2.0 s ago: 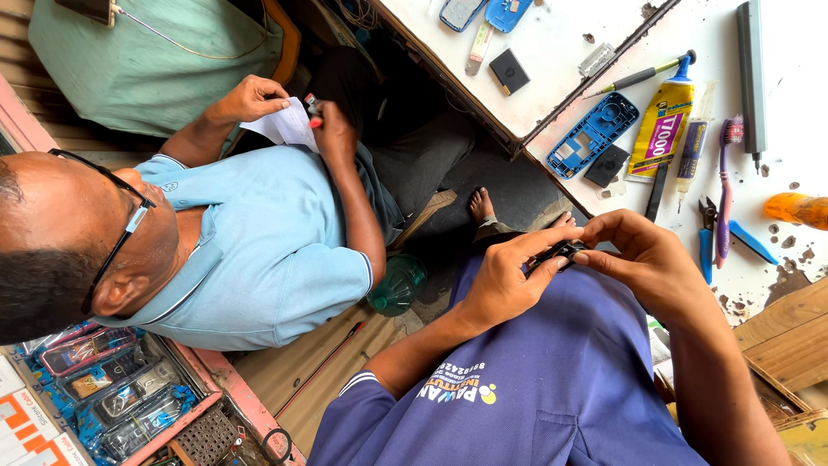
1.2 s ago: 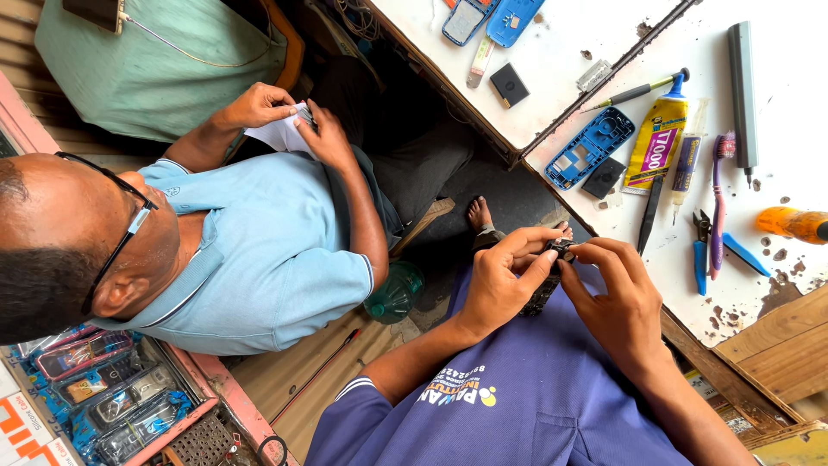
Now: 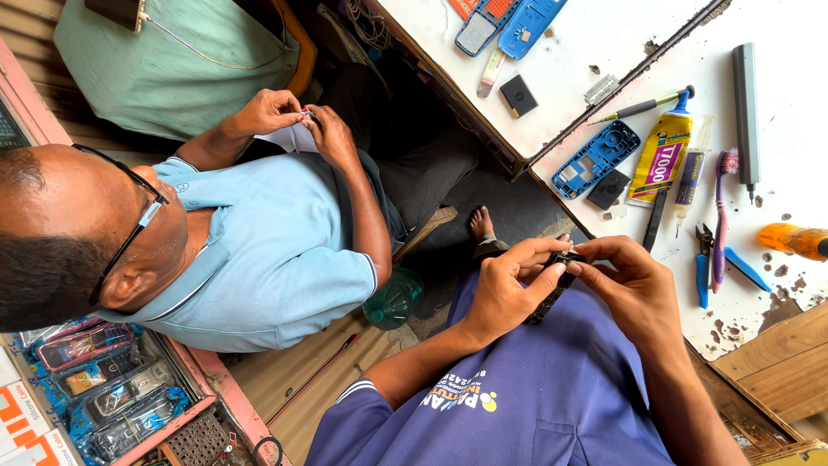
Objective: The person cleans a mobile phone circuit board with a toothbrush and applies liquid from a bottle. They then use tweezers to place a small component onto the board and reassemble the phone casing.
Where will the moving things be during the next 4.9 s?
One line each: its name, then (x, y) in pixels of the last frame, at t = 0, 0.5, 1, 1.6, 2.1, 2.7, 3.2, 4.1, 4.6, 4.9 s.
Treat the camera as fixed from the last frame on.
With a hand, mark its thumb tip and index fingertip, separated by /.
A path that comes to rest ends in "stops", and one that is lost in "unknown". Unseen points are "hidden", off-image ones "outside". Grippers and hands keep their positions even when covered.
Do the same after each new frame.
phone circuit board with screen: (551, 287) (546, 291) (552, 291) (546, 289) (560, 259) (615, 259) (683, 227) (579, 235) (571, 267) (566, 271)
blue phone middle frame: (595, 159) (595, 159) (595, 159) (595, 159) (595, 159) (593, 163) (582, 186) (577, 234) (572, 266) (567, 270)
left hand: (558, 269)/(565, 244) (550, 267)/(567, 245) (560, 272)/(569, 243) (556, 266)/(564, 235) (557, 277)/(563, 247) (575, 207)/(561, 178) (566, 207)/(550, 167) (567, 232)/(574, 192) (564, 248)/(572, 221) (561, 249)/(567, 230)
right hand: (575, 269)/(578, 249) (574, 272)/(574, 252) (576, 272)/(581, 254) (578, 272)/(577, 253) (609, 259)/(614, 223) (639, 246)/(604, 240) (708, 223)/(688, 214) (575, 263)/(584, 229) (592, 259)/(587, 242) (584, 259)/(580, 245)

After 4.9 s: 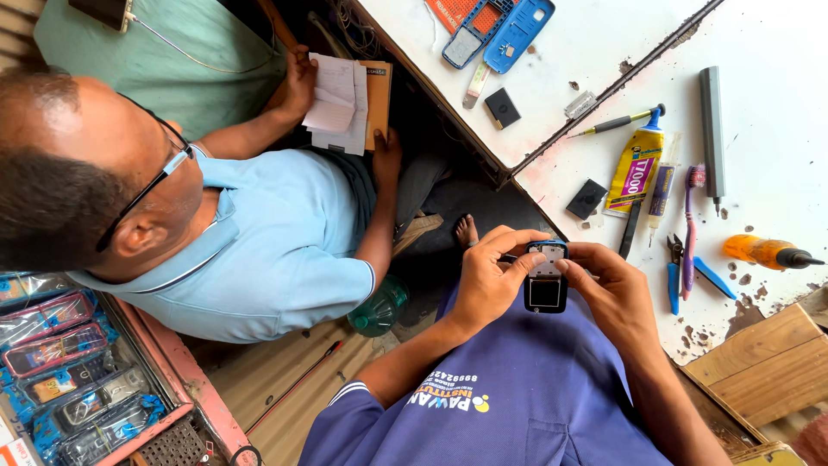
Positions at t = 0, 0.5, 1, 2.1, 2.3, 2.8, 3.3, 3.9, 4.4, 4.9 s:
phone circuit board with screen: (546, 277) (544, 276) (524, 303) (552, 280) (559, 273) (566, 278) (554, 288) (547, 257) (550, 267) (565, 246)
blue phone middle frame: (546, 276) (544, 276) (519, 294) (554, 274) (561, 266) (569, 271) (557, 285) (548, 258) (551, 267) (567, 246)
left hand: (540, 256)/(547, 238) (536, 265)/(542, 241) (517, 296)/(524, 280) (556, 269)/(572, 234) (560, 267)/(576, 231) (564, 270)/(577, 233) (553, 270)/(565, 238) (538, 240)/(532, 212) (545, 246)/(544, 224) (544, 262)/(548, 230)
right hand: (563, 265)/(559, 253) (568, 265)/(571, 239) (538, 301)/(537, 287) (579, 263)/(583, 247) (583, 261)/(590, 245) (584, 262)/(588, 248) (571, 253)/(575, 243) (567, 262)/(566, 247) (564, 250)/(558, 247) (620, 243)/(619, 214)

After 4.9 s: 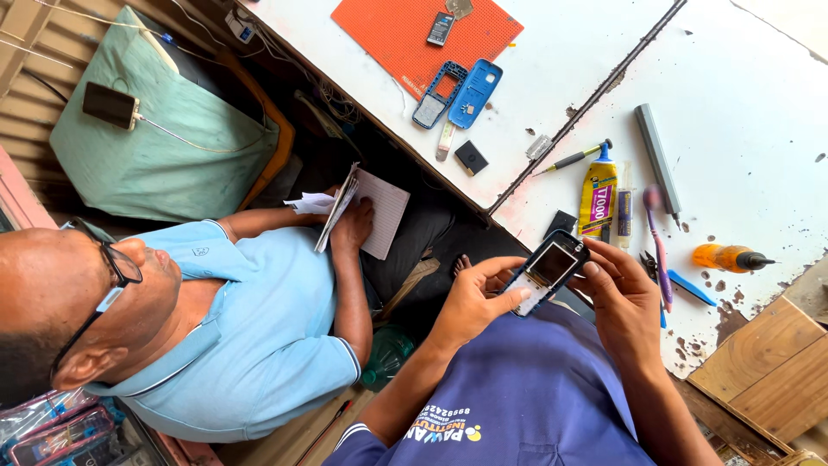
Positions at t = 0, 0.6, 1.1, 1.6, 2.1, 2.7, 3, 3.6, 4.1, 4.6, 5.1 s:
phone circuit board with screen: (545, 274) (550, 273) (540, 291) (541, 321) (538, 330) (533, 328) (535, 328) (532, 327) (536, 325) stops
blue phone middle frame: (545, 274) (550, 271) (540, 290) (541, 319) stops
left hand: (527, 292)/(527, 261) (530, 291)/(535, 264) (521, 275)/(531, 256) (536, 306)/(540, 287) (535, 308)/(543, 290) (530, 302)/(536, 286) (533, 307)/(541, 285) (527, 302)/(535, 284) (525, 305)/(539, 275) (521, 311)/(540, 277) (525, 315)/(545, 286)
right hand: (592, 266)/(587, 240) (555, 282)/(578, 248) (547, 302)/(561, 260) (562, 307)/(559, 290) (559, 314)/(561, 300) (561, 319)/(553, 295) (563, 318)/(556, 295) (558, 322)/(550, 293) (560, 320)/(553, 292) (562, 316)/(557, 293) (564, 320)/(561, 302)

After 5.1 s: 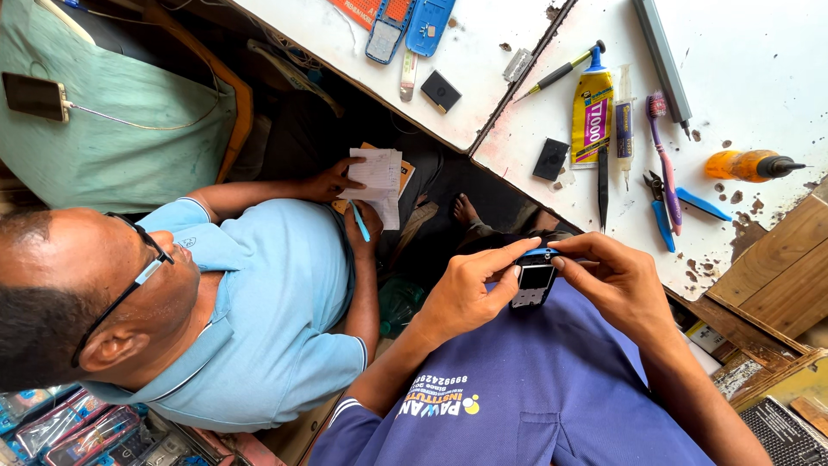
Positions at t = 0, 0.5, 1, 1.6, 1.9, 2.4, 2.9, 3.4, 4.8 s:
phone circuit board with screen: (533, 281) (535, 281) (536, 280) (512, 305) (505, 316) (511, 324) (510, 324) (506, 318) (514, 295)
blue phone middle frame: (533, 277) (534, 277) (536, 276) (512, 300) (506, 308) (510, 319) (509, 319) (506, 315) (515, 295)
left hand: (515, 271)/(534, 236) (518, 271)/(536, 229) (523, 269)/(540, 225) (518, 282)/(522, 262) (486, 307)/(499, 292) (486, 325)/(507, 299) (486, 324)/(510, 300) (481, 324)/(501, 292) (497, 307)/(510, 275)
right hand: (560, 267)/(556, 247) (559, 264)/(557, 239) (561, 256)/(561, 235) (550, 284)/(540, 269) (555, 307)/(547, 289) (559, 310)/(544, 292) (561, 309)/(549, 290) (556, 319)/(537, 291) (552, 299)/(549, 295)

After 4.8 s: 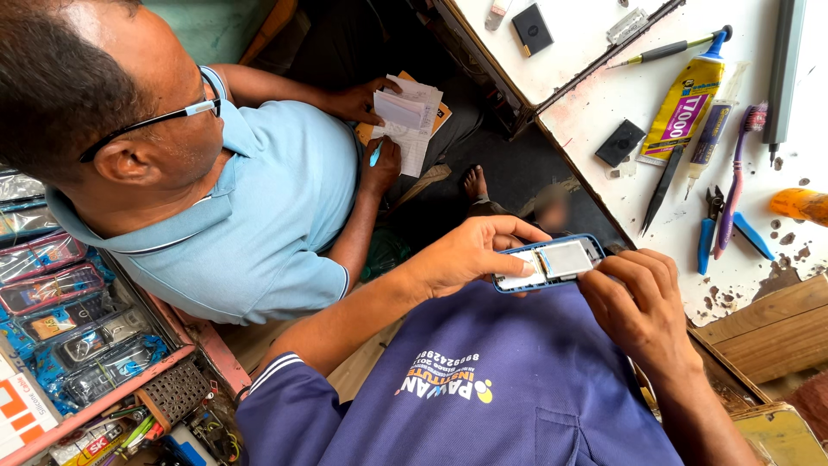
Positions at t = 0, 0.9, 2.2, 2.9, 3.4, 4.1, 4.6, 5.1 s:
phone circuit board with screen: (547, 264) (564, 260) (545, 299) (558, 305) (556, 306) (571, 291) (578, 279) (600, 279)
blue phone middle frame: (549, 264) (565, 259) (547, 298) (559, 301) (558, 303) (574, 288) (581, 277) (603, 278)
black tweezers: (661, 189) (661, 189) (674, 246) (664, 257) (659, 283) (652, 275) (655, 266) (675, 266)
left hand: (529, 270)/(548, 243) (547, 284)/(557, 220) (542, 252)/(554, 246) (558, 264)/(575, 256) (553, 278)/(566, 266) (565, 251)/(584, 241) (582, 234)/(599, 221) (626, 240)/(647, 228)
right hand: (581, 280)/(587, 273) (610, 273)/(637, 258) (675, 251)/(704, 240) (617, 274)/(628, 254) (610, 291)/(628, 273) (629, 285)/(617, 260) (627, 271)/(624, 251) (647, 266)/(646, 243)

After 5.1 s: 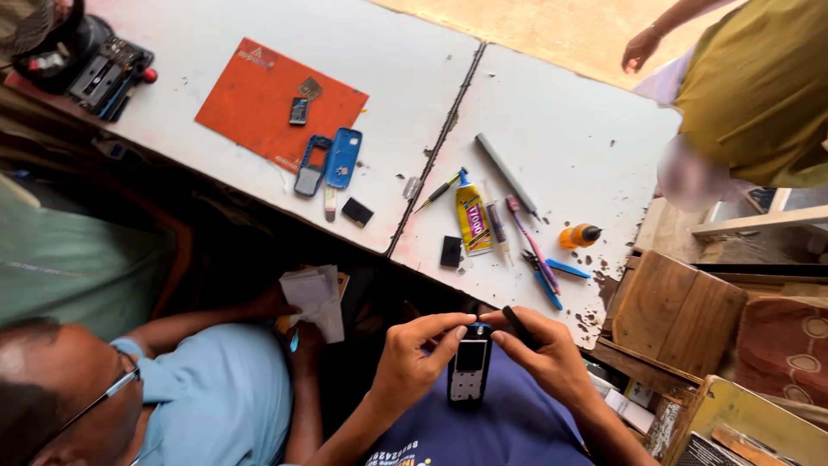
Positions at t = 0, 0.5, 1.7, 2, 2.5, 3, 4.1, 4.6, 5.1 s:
phone circuit board with screen: (468, 365) (468, 367) (469, 376) (468, 371) (457, 356) (449, 320) hidden hidden hidden
blue phone middle frame: (470, 362) (468, 364) (468, 374) (469, 369) (458, 356) (448, 311) (450, 321) stops
black tweezers: (516, 326) (510, 327) (509, 343) (508, 341) (509, 333) (531, 361) (523, 382) (526, 389) (527, 381)
left hand: (460, 330)/(469, 314) (461, 336)/(471, 315) (456, 351)/(463, 326) (448, 359)/(459, 319) (458, 357)/(452, 310) (416, 304)/(417, 296) (442, 320)/(437, 305) (443, 333)/(443, 305) (444, 329)/(447, 293)
right hand: (497, 337)/(489, 321) (488, 342)/(484, 321) (494, 355)/(489, 339) (494, 351)/(486, 335) (505, 360)/(496, 350) (489, 346)/(500, 330) (483, 359)/(488, 341) (480, 361)/(490, 347) (478, 357)/(486, 340)

